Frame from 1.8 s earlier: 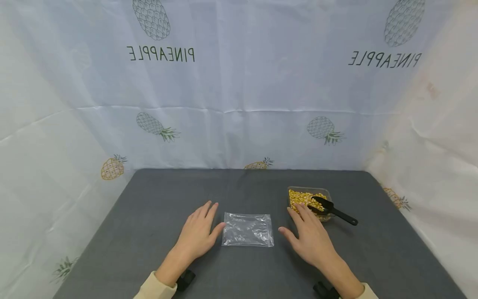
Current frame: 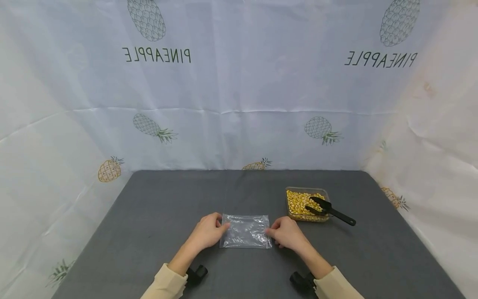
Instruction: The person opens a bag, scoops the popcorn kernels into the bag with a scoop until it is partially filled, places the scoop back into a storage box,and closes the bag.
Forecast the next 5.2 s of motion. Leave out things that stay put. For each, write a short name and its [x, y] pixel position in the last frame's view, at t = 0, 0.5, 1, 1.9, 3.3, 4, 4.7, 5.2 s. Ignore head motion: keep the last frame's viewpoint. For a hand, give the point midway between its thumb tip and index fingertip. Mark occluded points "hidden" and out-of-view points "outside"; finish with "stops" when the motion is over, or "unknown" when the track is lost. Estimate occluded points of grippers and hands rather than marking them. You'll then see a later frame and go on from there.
clear plastic zip bag: [246, 232] [243, 232] [243, 231] [245, 224] [257, 214] stops
left hand: [225, 224] [224, 226] [224, 225] [226, 218] [256, 200] [257, 203] [255, 205] [254, 209]
right hand: [268, 236] [265, 236] [264, 232] [266, 224] [260, 211] [255, 212] [258, 207] [260, 208]

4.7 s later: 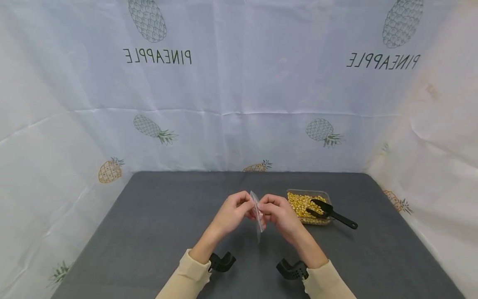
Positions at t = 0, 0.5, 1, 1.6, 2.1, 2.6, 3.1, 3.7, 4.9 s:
left hand: [255, 207] [254, 212] [252, 210] [249, 210] [247, 212] [251, 210] [262, 203] [268, 206] [264, 211]
right hand: [258, 209] [260, 211] [265, 210] [270, 207] [273, 210] [273, 209] [274, 206] [267, 208] [271, 209]

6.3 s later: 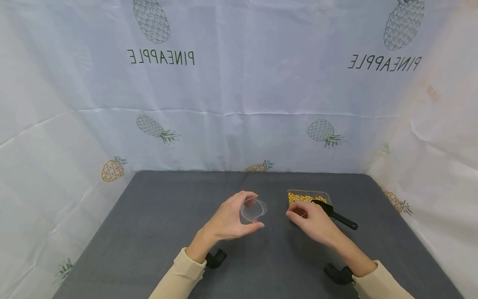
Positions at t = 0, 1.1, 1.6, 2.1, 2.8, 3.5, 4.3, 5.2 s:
black plastic scoop: [330, 211] [330, 211] [330, 211] [329, 212] [329, 212] [331, 207] [316, 204] [299, 206]
right hand: [287, 217] [321, 215] [334, 215] [336, 218] [337, 217] [340, 213] [327, 208] [309, 208]

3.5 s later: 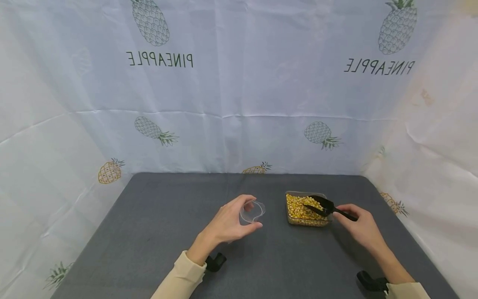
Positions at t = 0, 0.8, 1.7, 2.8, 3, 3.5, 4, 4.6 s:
black plastic scoop: [329, 208] [314, 204] [297, 205] [281, 214] [279, 214] stops
right hand: [337, 213] [324, 209] [307, 209] [289, 218] [287, 218] stops

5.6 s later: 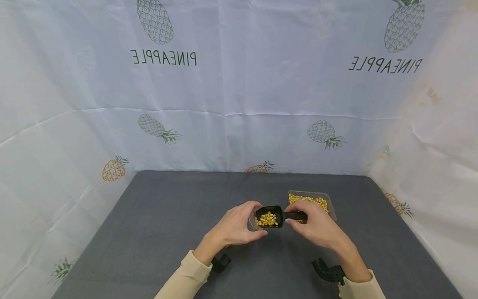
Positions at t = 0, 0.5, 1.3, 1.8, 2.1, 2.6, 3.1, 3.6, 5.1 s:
black plastic scoop: [279, 217] [278, 217] [278, 217] [278, 217] [280, 216] [287, 212] [300, 206] [316, 199] [334, 208]
right hand: [285, 221] [285, 222] [284, 223] [284, 222] [287, 221] [294, 216] [307, 208] [324, 203] [341, 212]

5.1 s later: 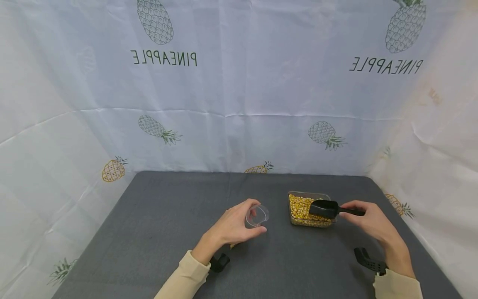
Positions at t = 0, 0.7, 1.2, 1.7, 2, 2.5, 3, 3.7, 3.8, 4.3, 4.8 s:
black plastic scoop: [335, 209] [327, 210] [321, 210] [317, 209] [317, 210] [322, 209] [325, 207] [327, 204] [326, 203] [323, 201] [317, 202]
right hand: [342, 213] [332, 214] [326, 213] [321, 213] [322, 213] [327, 213] [333, 211] [335, 206] [335, 206] [333, 205] [327, 206]

